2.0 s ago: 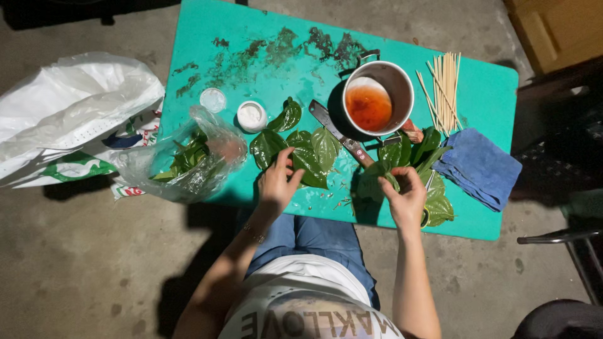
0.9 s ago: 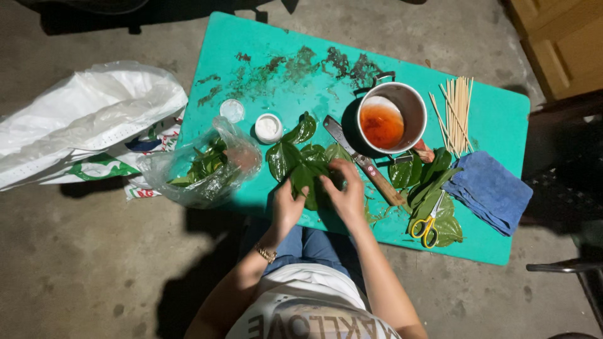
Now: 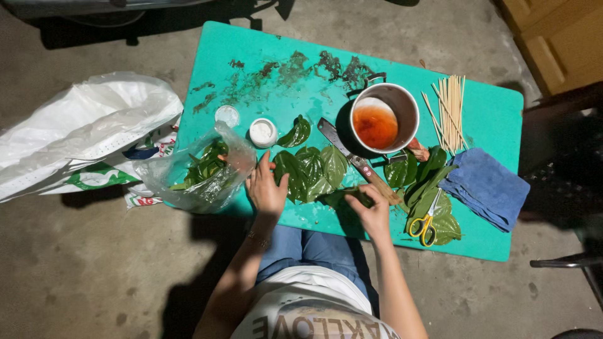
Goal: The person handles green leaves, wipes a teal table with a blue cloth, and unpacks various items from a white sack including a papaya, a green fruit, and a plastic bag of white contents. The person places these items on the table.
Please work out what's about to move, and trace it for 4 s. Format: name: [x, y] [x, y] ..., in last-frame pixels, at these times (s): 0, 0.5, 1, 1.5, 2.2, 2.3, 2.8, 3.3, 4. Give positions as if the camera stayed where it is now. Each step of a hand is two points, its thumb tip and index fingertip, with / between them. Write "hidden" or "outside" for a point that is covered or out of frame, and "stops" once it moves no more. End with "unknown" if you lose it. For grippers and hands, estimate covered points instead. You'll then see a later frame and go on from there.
stack of green leaves: [290, 173] [301, 181] [309, 186] [310, 192] [261, 202] [255, 200] [278, 188] [278, 185] [282, 180]
small curled green leaf: [296, 133] [296, 133] [296, 133] [296, 133] [296, 133] [296, 133] [296, 133] [302, 129] [293, 166]
left hand: [287, 176]/[267, 153] [298, 179]/[293, 168] [308, 193]/[307, 177] [305, 189]/[305, 175] [260, 198]/[256, 192] [252, 197]/[252, 189] [279, 187]/[276, 173] [277, 184]/[276, 171] [293, 192]/[284, 170]
right hand: [348, 199]/[354, 195] [335, 204]/[337, 186] [315, 193]/[322, 166] [364, 174]/[365, 173] [300, 178]/[305, 163] [300, 176]/[303, 159] [301, 183]/[307, 181] [308, 127]/[320, 122] [292, 174]/[303, 174]

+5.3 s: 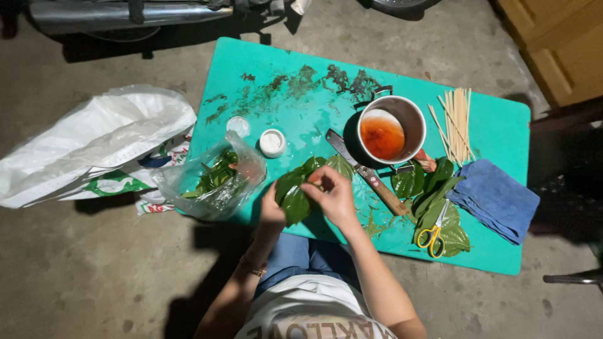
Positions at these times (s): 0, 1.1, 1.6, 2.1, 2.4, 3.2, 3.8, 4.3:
stack of green leaves: [296, 193] [290, 190] [323, 187] [284, 183] [282, 176] [302, 169] [299, 156] [327, 167]
pale green leaf: [341, 167] [344, 167] [339, 181] hidden hidden hidden hidden hidden
light green wet leaf: hidden [326, 190] [326, 190] [326, 190] [320, 185] [328, 188] [343, 173] [335, 167]
left hand: [300, 198]/[293, 176] [290, 188]/[288, 173] [323, 186]/[316, 160] [282, 183]/[288, 167] [281, 177]/[285, 162] [304, 170]/[304, 154] [300, 153]/[294, 145] [327, 164]/[332, 155]
right hand: [307, 187]/[314, 183] [346, 168]/[353, 165] [342, 183]/[336, 176] [345, 166]/[342, 162] [324, 166]/[333, 159] [345, 166]/[347, 163] [365, 165]/[373, 166] [343, 159]/[346, 154]

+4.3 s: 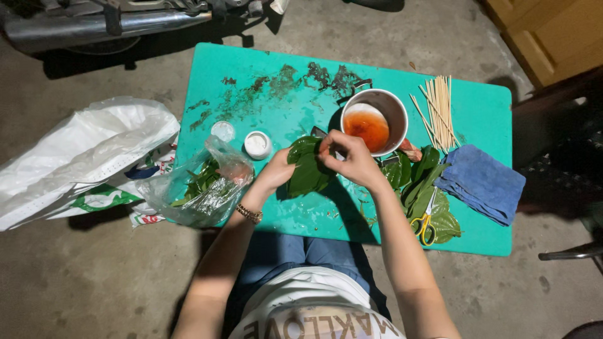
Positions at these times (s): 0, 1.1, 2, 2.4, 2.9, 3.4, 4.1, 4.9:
blue cloth: [481, 183] [476, 174] [284, 198] [307, 206] [331, 198] [276, 200] [309, 198] [296, 145]
stack of green leaves: [308, 166] [309, 151] [248, 171] [250, 176] [262, 161] [271, 132] [270, 129] [270, 193]
left hand: [309, 162]/[313, 153] [310, 149]/[311, 139] [248, 173]/[248, 157] [249, 177]/[251, 163] [263, 162]/[265, 150] [271, 136]/[267, 119] [272, 143]/[266, 123] [268, 197]/[264, 182]
right hand: [322, 157]/[325, 151] [465, 172]/[493, 168] [246, 229]/[246, 194] [302, 220]/[294, 199] [338, 209]/[322, 192] [262, 222]/[249, 200] [307, 216]/[295, 197] [280, 140]/[276, 124]

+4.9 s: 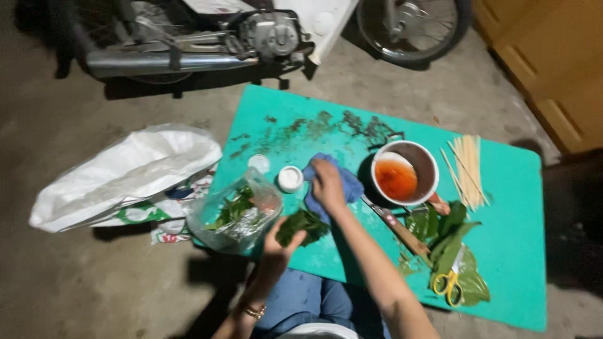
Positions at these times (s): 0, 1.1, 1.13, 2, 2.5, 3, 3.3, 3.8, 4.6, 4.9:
blue cloth: [333, 186] [339, 150] [341, 153] [328, 248] [396, 258] [425, 229] [362, 249] [321, 239] [386, 257] [386, 257]
stack of green leaves: [302, 228] [296, 211] [294, 207] [289, 213] [302, 220] [299, 219] [293, 197] [295, 200] [325, 227] [264, 224]
wooden-handled knife: [391, 222] [391, 222] [391, 222] [391, 222] [391, 222] [403, 206] [399, 223] stops
yellow-handled scissors: [450, 281] [450, 281] [450, 281] [450, 281] [450, 281] [478, 263] [470, 283] stops
long green leaf: [454, 245] [454, 245] [454, 245] [454, 245] [454, 245] [487, 226] [484, 244] stops
left hand: [301, 232]/[298, 217] [297, 218]/[291, 203] [294, 214]/[287, 199] [290, 219]/[284, 202] [303, 225]/[299, 211] [301, 224]/[296, 209] [294, 200]/[286, 189] [294, 203]/[288, 192] [326, 233]/[328, 219] [268, 233]/[255, 217]
right hand: [314, 178]/[313, 163] [334, 150]/[336, 132] [335, 152]/[337, 135] [317, 275]/[304, 250] [395, 274]/[382, 262] [419, 246]/[406, 232] [345, 266]/[335, 251] [301, 246]/[291, 236] [325, 232]/[329, 214] [312, 234]/[308, 222]

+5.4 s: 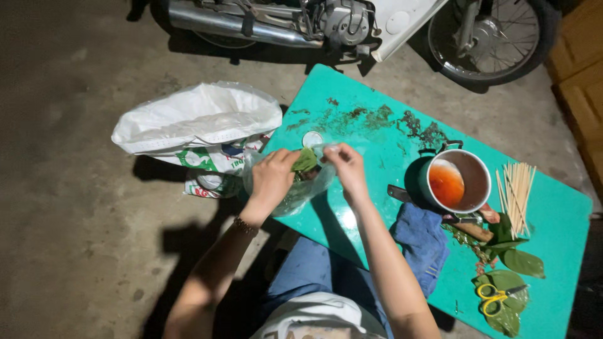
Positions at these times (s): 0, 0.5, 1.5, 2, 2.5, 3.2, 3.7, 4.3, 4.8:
clear plastic bag of leaves: [297, 179] [289, 181] [321, 199] [366, 215] [352, 227] [357, 228] [362, 223] [352, 219] [349, 216]
stack of green leaves: [302, 161] [306, 175] hidden hidden hidden hidden hidden hidden hidden
left hand: [292, 174]/[299, 156] [303, 200]/[314, 187] [263, 195]/[267, 189] [366, 194]/[376, 193] [367, 211]/[370, 188] [370, 224]/[373, 222] [362, 211]/[360, 199] [363, 218]/[365, 215] [333, 189]/[331, 190]
right hand: [327, 151]/[326, 155] [333, 166]/[331, 149] [384, 197]/[379, 189] [411, 213]/[400, 195] [369, 212]/[370, 201] [375, 211]/[372, 205] [371, 238]/[367, 231] [371, 232]/[368, 230] [390, 250]/[386, 255]

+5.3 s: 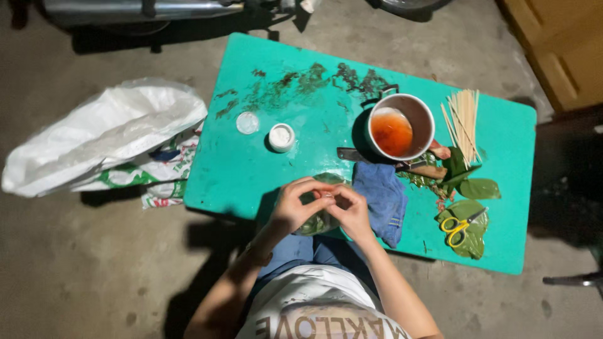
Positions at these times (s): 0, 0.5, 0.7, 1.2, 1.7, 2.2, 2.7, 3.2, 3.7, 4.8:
blue cloth: [381, 200] [381, 200] [381, 200] [381, 200] [381, 200] [375, 198] [355, 183] [359, 180] stops
clear plastic bag of leaves: [318, 205] [322, 203] [331, 209] [388, 222] [474, 220] [505, 204] [431, 220] [425, 219] stops
left hand: [329, 200]/[329, 188] [322, 201]/[319, 197] [335, 211]/[335, 205] [368, 202]/[367, 204] [413, 203]/[421, 186] [366, 215]/[382, 203] [360, 207]/[368, 190] [432, 215]/[440, 207] [432, 214]/[433, 207] [429, 211]/[432, 206]
right hand: [324, 203]/[325, 196] [334, 206]/[334, 201] [347, 205]/[354, 198] [389, 236]/[407, 249] [521, 220]/[533, 227] [556, 219]/[563, 224] [458, 216]/[463, 216] [441, 224]/[443, 219] [434, 218]/[437, 214] [429, 219]/[435, 210]

